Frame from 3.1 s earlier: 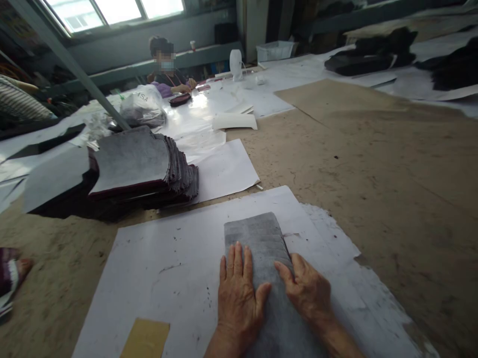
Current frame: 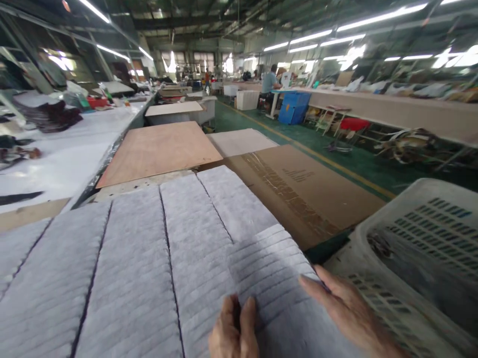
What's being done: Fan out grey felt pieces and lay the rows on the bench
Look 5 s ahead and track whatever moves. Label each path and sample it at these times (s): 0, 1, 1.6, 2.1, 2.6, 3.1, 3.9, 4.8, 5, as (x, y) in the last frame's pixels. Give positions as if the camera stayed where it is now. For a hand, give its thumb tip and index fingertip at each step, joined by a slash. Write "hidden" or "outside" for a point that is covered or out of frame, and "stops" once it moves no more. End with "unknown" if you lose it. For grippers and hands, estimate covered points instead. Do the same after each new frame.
fanned bunch of grey felt pieces: (288, 320) (283, 264) (281, 266) (280, 266) (279, 261) (287, 266) stops
left hand: (247, 290)/(241, 293) (245, 255)/(249, 266) (244, 257)/(246, 268) (244, 258)/(246, 270) (244, 258)/(247, 267) (250, 259)/(241, 257) (316, 290)/(283, 262) (317, 288)/(283, 260) (312, 281)/(280, 258)
right hand: (306, 268)/(319, 286) (285, 233)/(299, 243) (286, 232)/(299, 244) (288, 230)/(298, 245) (286, 232)/(296, 245) (287, 235)/(297, 245) stops

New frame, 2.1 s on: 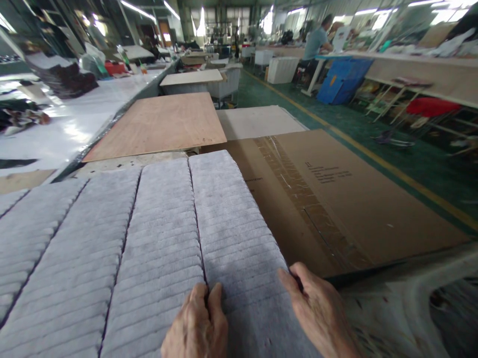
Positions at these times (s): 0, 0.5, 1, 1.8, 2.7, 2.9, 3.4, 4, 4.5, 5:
fanned bunch of grey felt pieces: (254, 323) (253, 315) (261, 333) (266, 338) (266, 339) (262, 337) (255, 322) (255, 322) (255, 308) (260, 312)
left hand: (209, 287)/(210, 302) (209, 287)/(212, 300) (213, 297)/(202, 290) outside/(260, 318) outside/(261, 315) outside/(256, 311) (285, 351)/(244, 299) (288, 349)/(248, 301) (216, 282)/(212, 263) (208, 287)/(209, 306)
right hand: (281, 267)/(293, 289) (278, 268)/(292, 287) (281, 270)/(292, 287) (279, 271)/(291, 280) (279, 272)/(292, 282) (279, 270)/(293, 283) (283, 279)/(289, 258) (235, 290)/(224, 264) (262, 262)/(263, 244) (277, 269)/(296, 287)

